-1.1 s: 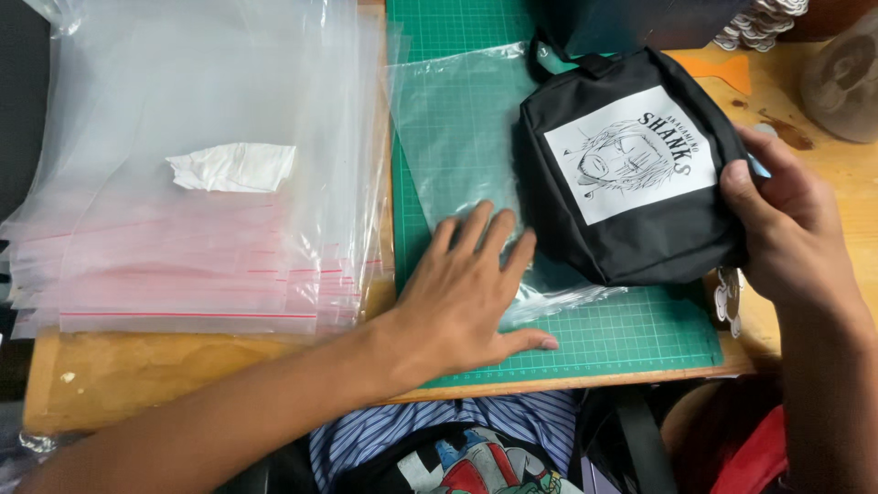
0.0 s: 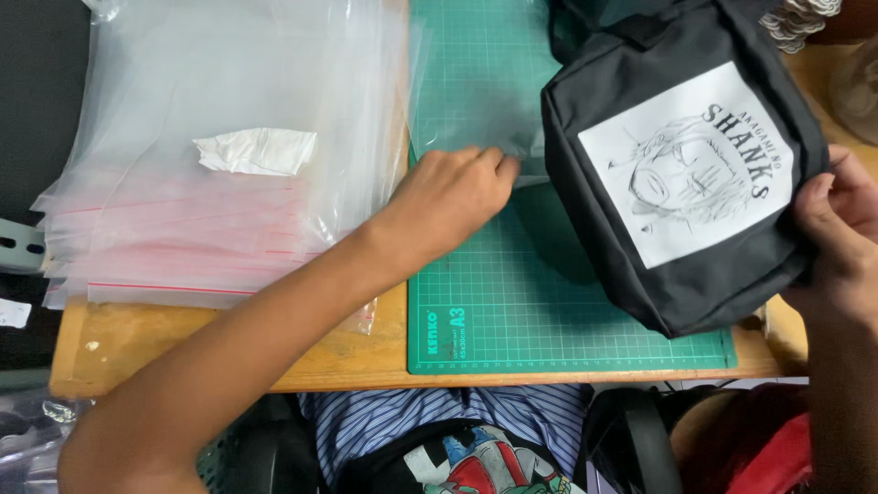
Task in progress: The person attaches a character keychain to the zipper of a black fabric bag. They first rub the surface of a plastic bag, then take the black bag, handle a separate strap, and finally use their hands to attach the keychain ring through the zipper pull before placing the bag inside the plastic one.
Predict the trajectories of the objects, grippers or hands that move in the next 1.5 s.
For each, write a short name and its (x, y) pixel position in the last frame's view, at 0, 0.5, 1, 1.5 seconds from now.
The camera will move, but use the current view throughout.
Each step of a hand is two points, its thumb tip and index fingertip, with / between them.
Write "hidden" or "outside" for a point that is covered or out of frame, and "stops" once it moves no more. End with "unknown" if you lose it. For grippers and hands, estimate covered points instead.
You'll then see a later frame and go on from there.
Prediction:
black fabric bag with white Shanks patch: (686, 167) (724, 128) (707, 140) (689, 151)
clear plastic zip bag: (487, 82) (496, 87) (483, 99) (486, 100)
left hand: (461, 177)/(488, 186) (445, 172)/(447, 176) (470, 185)/(473, 180) (511, 205)/(468, 165)
right hand: (810, 172)/(790, 168) (841, 141)/(825, 146) unknown

